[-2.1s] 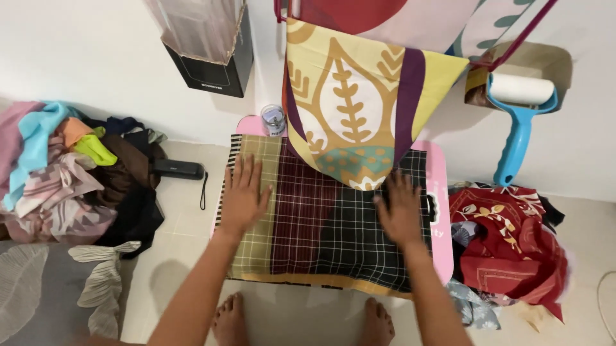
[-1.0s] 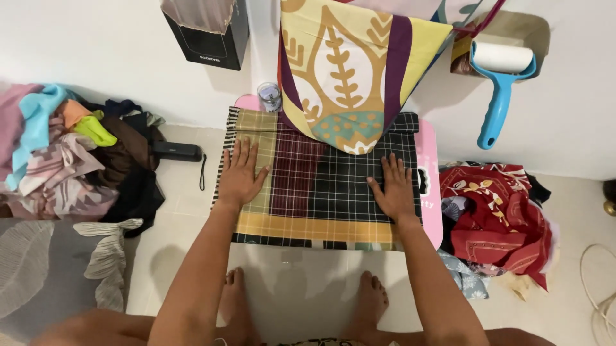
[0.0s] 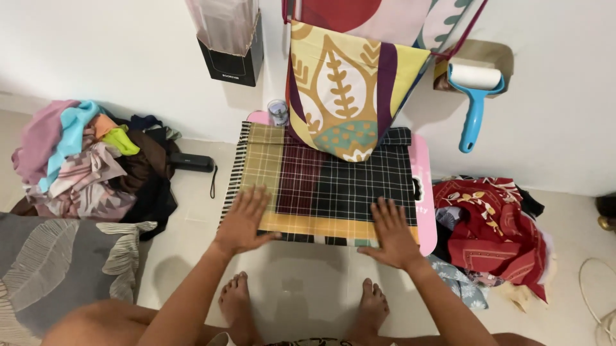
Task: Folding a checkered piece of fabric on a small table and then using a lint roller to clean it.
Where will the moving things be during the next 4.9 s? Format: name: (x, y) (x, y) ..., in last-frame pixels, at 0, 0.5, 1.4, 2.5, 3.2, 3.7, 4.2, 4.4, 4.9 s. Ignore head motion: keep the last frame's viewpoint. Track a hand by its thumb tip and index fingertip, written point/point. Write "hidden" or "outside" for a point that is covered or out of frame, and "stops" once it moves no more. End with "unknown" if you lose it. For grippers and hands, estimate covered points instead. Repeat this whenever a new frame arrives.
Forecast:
left hand: (280, 234)/(269, 195) (246, 235)/(258, 208) (309, 230)/(319, 215) (225, 239)/(240, 227) (204, 250)/(208, 255) (222, 180)/(223, 179) (228, 166)/(228, 171) (229, 166)/(228, 170) (231, 171)/(219, 159)
right hand: (356, 251)/(372, 205) (391, 252)/(391, 218) (330, 236)/(321, 215) (428, 259)/(415, 247) (439, 274)/(432, 274) (420, 198)/(420, 193) (410, 191)/(408, 183) (407, 192)/(406, 184) (401, 199)/(401, 188)

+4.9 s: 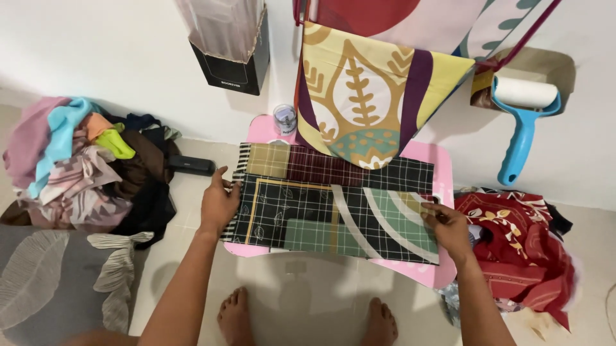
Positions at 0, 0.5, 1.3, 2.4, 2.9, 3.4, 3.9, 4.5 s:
left hand: (238, 184)/(224, 170) (236, 198)/(219, 180) (234, 221)/(222, 200) (233, 228)/(227, 211) (316, 212)/(317, 191) (316, 214)/(307, 192) (267, 204)/(247, 185) (262, 206)/(242, 185)
right hand: (423, 218)/(423, 206) (423, 233)/(423, 220) (432, 247)/(431, 236) (428, 252)/(426, 243) (340, 223)/(346, 202) (361, 222)/(366, 198) (392, 222)/(403, 198) (511, 201)/(506, 195)

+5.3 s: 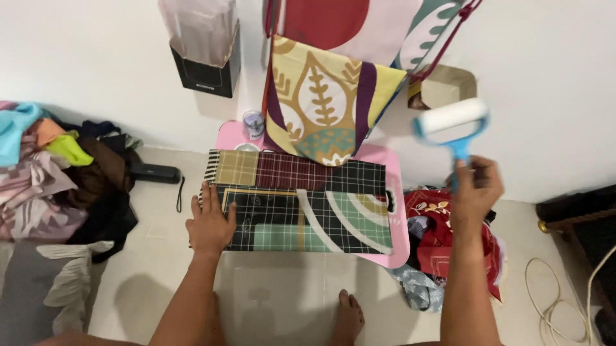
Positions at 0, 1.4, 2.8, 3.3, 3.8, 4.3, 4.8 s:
blue lint roller: (455, 134) (269, 199) (371, 210) (287, 215) (380, 212) (361, 190) (325, 212)
left hand: (233, 204)/(213, 188) (226, 206)/(215, 188) (210, 203)/(212, 204) (219, 202)/(214, 186) (255, 210)/(249, 193) (264, 198)/(253, 179) (265, 207)/(252, 188)
right hand: (460, 160)/(468, 159) (283, 201)/(286, 195) (386, 214)/(389, 211) (300, 221)/(305, 214) (387, 231)/(394, 230) (364, 205)/(372, 204) (331, 217)/(345, 218)

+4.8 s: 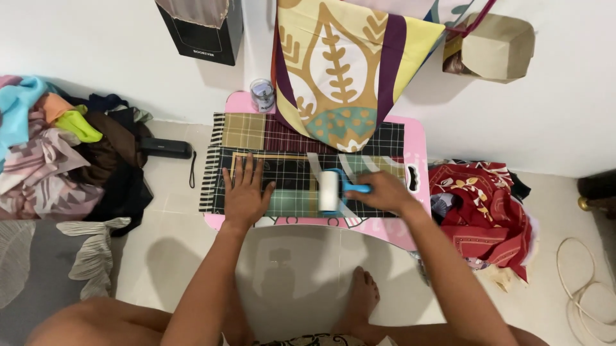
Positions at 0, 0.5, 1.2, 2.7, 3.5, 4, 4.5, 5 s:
blue lint roller: (341, 189) (380, 178) (440, 179) (319, 194) (294, 175) (235, 153) (301, 169) (403, 185)
left hand: (275, 182)/(261, 161) (276, 182)/(262, 161) (312, 187)/(301, 157) (380, 239)/(363, 198) (383, 239)/(372, 195) (364, 210)/(365, 183) (272, 181)/(262, 157) (269, 182)/(258, 158)
right hand: (347, 195)/(362, 196) (387, 185)/(401, 189) (452, 189)/(461, 196) (325, 197)/(344, 195) (302, 180)/(318, 187) (241, 159)/(263, 162) (307, 172)/(324, 176) (411, 190)/(427, 196)

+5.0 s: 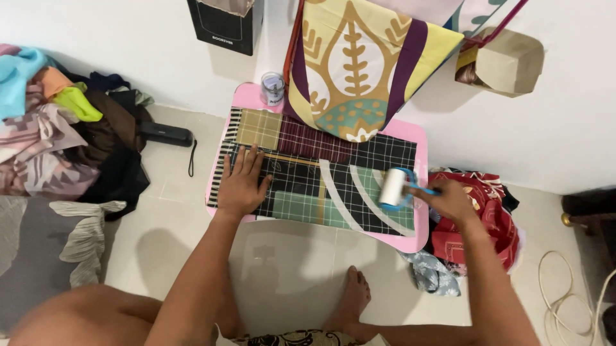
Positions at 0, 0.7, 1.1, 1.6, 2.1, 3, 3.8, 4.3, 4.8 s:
blue lint roller: (403, 188) (400, 205) (303, 196) (416, 219) (365, 178) (366, 173) (318, 172) (266, 172) (336, 201)
left hand: (272, 177)/(262, 153) (268, 176)/(257, 154) (261, 180)/(249, 157) (261, 182)/(248, 159) (259, 184)/(245, 160) (384, 214)/(378, 185) (388, 215)/(379, 192) (400, 227)/(387, 195) (391, 247)/(378, 214)
right hand: (412, 193)/(426, 201) (408, 210)/(425, 216) (307, 201)/(326, 203) (427, 225)/(441, 229) (370, 183)/(386, 187) (382, 184)/(381, 173) (332, 178)/(331, 169) (280, 182)/(279, 170) (350, 210)/(352, 197)

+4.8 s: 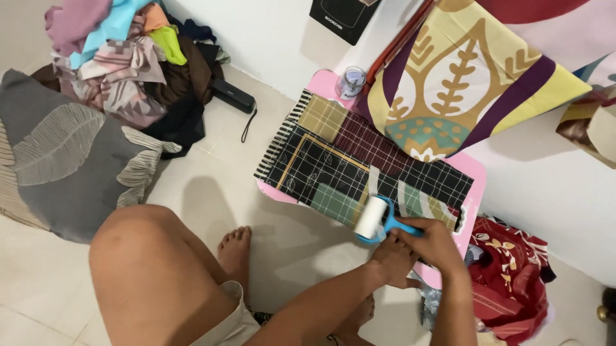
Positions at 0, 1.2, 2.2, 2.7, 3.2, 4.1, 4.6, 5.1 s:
blue lint roller: (383, 220) (307, 140) (462, 235) (367, 206) (448, 229) (431, 236) (498, 247) outside
left hand: (419, 287)/(415, 248) (414, 247)/(412, 205) (333, 175)/(326, 151) (332, 175)/(324, 151) (332, 176)/(324, 150) (333, 175)/(325, 151) (331, 178)/(324, 153) (329, 178)/(320, 151)
right hand: (396, 235)/(400, 222) (316, 150)/(320, 141) (477, 244)/(480, 244) (378, 215)/(382, 211) (460, 241)/(465, 245) (443, 247)/(446, 246) (522, 265)/(518, 270) outside

